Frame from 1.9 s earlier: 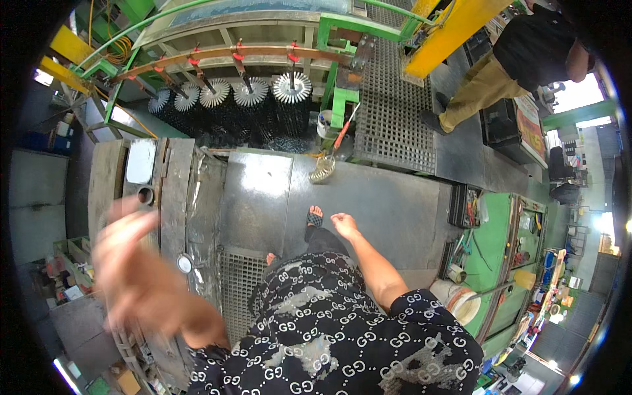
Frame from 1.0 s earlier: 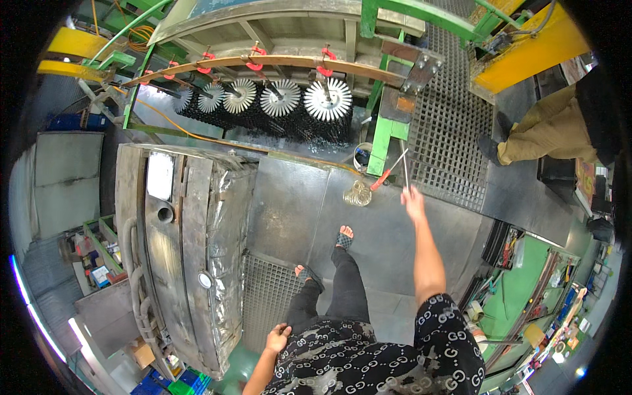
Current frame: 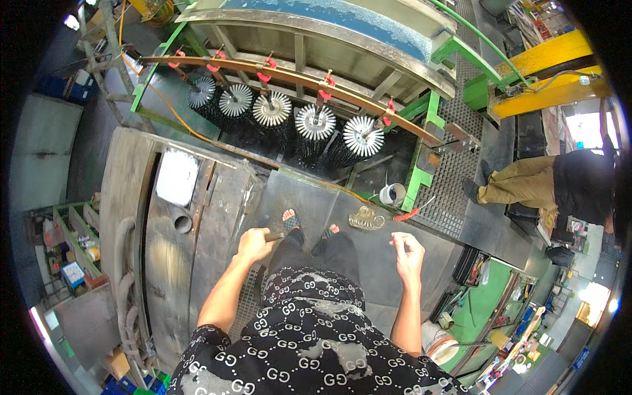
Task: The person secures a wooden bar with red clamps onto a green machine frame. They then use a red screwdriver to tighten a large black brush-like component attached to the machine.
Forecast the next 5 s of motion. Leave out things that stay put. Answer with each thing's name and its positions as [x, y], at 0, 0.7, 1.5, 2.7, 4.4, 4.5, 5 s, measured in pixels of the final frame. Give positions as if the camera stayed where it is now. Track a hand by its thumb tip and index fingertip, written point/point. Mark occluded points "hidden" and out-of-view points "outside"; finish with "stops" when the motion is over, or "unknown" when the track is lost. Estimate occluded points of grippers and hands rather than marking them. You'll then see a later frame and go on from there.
dark metal pipe: [269, 237] [295, 143] [365, 83] [417, 106] [380, 83] [381, 82] [392, 65]
left hand: [279, 239]/[269, 240] [301, 133]/[303, 138] [361, 71]/[359, 79] [437, 114]/[432, 111] [372, 69]/[373, 75] [399, 85]/[397, 89] [388, 51]/[386, 67]
right hand: [395, 237]/[393, 241] [400, 114]/[402, 113] [400, 112]/[402, 118] [378, 120]/[381, 123] [377, 118]/[378, 117] [378, 117]/[379, 116] [400, 117]/[402, 116]

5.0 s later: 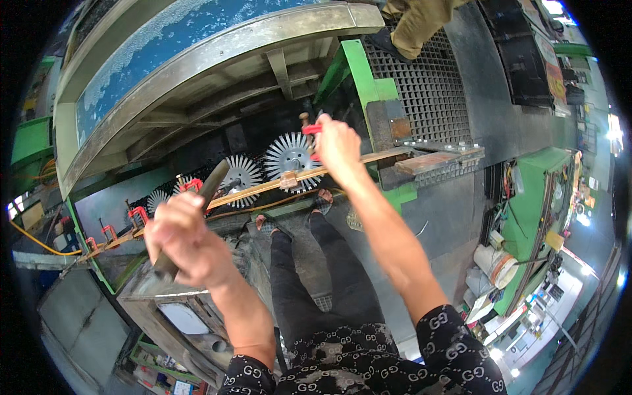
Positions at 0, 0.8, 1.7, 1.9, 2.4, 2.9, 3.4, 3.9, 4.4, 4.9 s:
dark metal pipe: [194, 215] [170, 258] [165, 182] [172, 183] [199, 184] [145, 203] [153, 191] [147, 190] [135, 244] [191, 252]
red C-clamp: [315, 137] [409, 160] stops
red C-clamp: [194, 186] [194, 186] [217, 178] [214, 179] [215, 179] [211, 181] [211, 181] [210, 181] [249, 157] [355, 165]
left hand: [155, 226]/[190, 238] [119, 276]/[146, 285] [137, 179]/[142, 188] [152, 160]/[161, 168] [239, 175]/[223, 183] [111, 210]/[121, 223] [122, 191]/[130, 204] [136, 176]/[144, 190] [120, 255]/[140, 256] [159, 260]/[179, 271]
right hand: [320, 136]/[322, 130] [383, 222]/[374, 206] [217, 183]/[222, 174] [214, 182]/[218, 176] [214, 184]/[218, 174] [213, 184]/[217, 178] [213, 185]/[216, 179] [214, 184]/[217, 178] [269, 165]/[257, 159] [355, 203]/[350, 188]

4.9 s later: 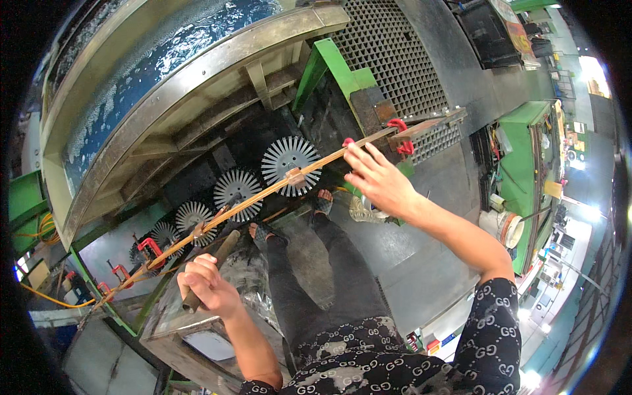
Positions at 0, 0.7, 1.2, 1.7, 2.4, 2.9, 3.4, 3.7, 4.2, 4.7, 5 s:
dark metal pipe: [213, 265] [141, 322] [113, 254] [114, 258] [114, 264] [136, 226] [110, 230] [136, 222] [180, 317] [231, 311] [240, 301]
red C-clamp: [353, 151] [400, 136] stops
red C-clamp: [152, 251] [152, 251] [152, 251] [155, 239] [161, 233] [161, 233] [161, 228] [161, 225] [329, 155] [395, 141] [389, 125]
left hand: [183, 278]/[205, 286] [117, 339]/[132, 341] [91, 255]/[102, 258] [111, 225]/[114, 227] [95, 270]/[105, 274] [113, 232]/[118, 233] [108, 222]/[111, 227] [144, 210]/[138, 215] [162, 315]/[175, 323] [212, 304]/[230, 314] [215, 306]/[232, 313]
right hand: [360, 187]/[352, 174] [272, 209]/[253, 185] [163, 240]/[162, 216] [168, 237]/[170, 230] [169, 236]/[171, 226] [168, 235]/[170, 227] [166, 235]/[166, 227] [164, 227]/[165, 218] [327, 179]/[320, 177] [345, 184]/[332, 168] [384, 149]/[371, 130]

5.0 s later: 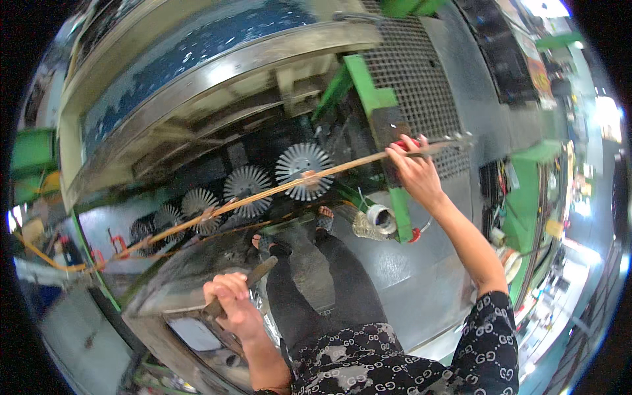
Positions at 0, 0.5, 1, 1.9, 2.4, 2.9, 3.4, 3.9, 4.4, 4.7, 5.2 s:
dark metal pipe: [242, 285] [111, 288] [90, 243] [86, 245] [92, 233] [122, 222] [114, 295] [180, 317] [206, 327] [209, 324] [194, 326]
red C-clamp: [120, 246] [120, 246] [120, 246] [135, 230] [136, 226] [129, 229] [139, 206] [376, 175] [379, 166] [374, 166] [391, 152]
left hand: [216, 285]/[230, 296] [93, 297]/[107, 302] [73, 238]/[83, 244] [71, 234]/[81, 242] [73, 226]/[81, 235] [123, 220]/[123, 216] [108, 301]/[115, 301] [159, 312]/[173, 322] [181, 324]/[197, 335] [184, 321]/[198, 332] [173, 321]/[187, 329]
right hand: [398, 169]/[390, 150] [190, 244]/[174, 231] [132, 241]/[129, 230] [136, 228]/[142, 222] [138, 226]/[144, 218] [132, 225]/[135, 219] [153, 199]/[152, 193] [389, 193]/[380, 180] [386, 190]/[383, 180] [378, 196]/[371, 185] [383, 180]/[372, 152]

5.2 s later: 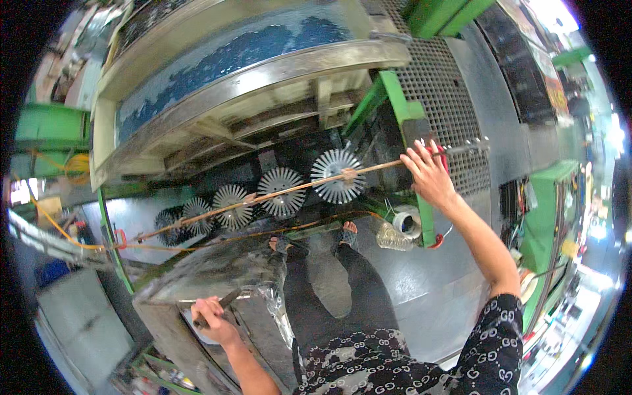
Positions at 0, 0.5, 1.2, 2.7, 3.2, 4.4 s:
dark metal pipe: [217, 307] [140, 297] hidden [107, 222] [110, 219] [103, 222]
red C-clamp: [419, 155] [417, 174] [417, 174] hidden hidden hidden
left hand: [196, 300]/[210, 310] [121, 309]/[132, 311] [85, 215]/[91, 219] [92, 213]/[95, 215] [114, 219]/[105, 218] [91, 225]/[91, 226]
right hand: [411, 183]/[402, 156] [189, 228]/[185, 210] [191, 223]/[187, 207] [127, 233]/[133, 235] [127, 228]/[133, 228] [131, 226]/[135, 222]

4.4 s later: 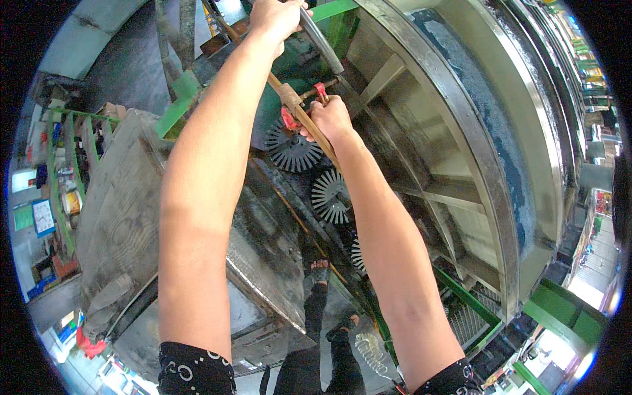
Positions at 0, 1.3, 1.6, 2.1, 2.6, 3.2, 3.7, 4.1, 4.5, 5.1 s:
dark metal pipe: [312, 32] [320, 46] [325, 57] [345, 106] [298, 43] [303, 101] [319, 243] [318, 359] [378, 388] outside
red C-clamp: [311, 106] [310, 103] [310, 104] [309, 105] [309, 107] [414, 228] [461, 298] [480, 332] [467, 376] [467, 374]
left hand: outside [304, 16]/[289, 17] [397, 84]/[401, 71] [355, 102]/[353, 82] [279, 15]/[272, 12] [393, 61]/[391, 49] [390, 202]/[400, 181] [310, 366]/[304, 359] outside/[373, 393] outside
right hand: [311, 103]/[315, 104] [310, 102]/[316, 101] [311, 102]/[311, 106] [315, 105]/[325, 99] [310, 102]/[319, 98] [313, 99]/[320, 95] [356, 111]/[359, 108] [465, 338]/[469, 336] [453, 377]/[457, 375] [447, 370]/[452, 367]

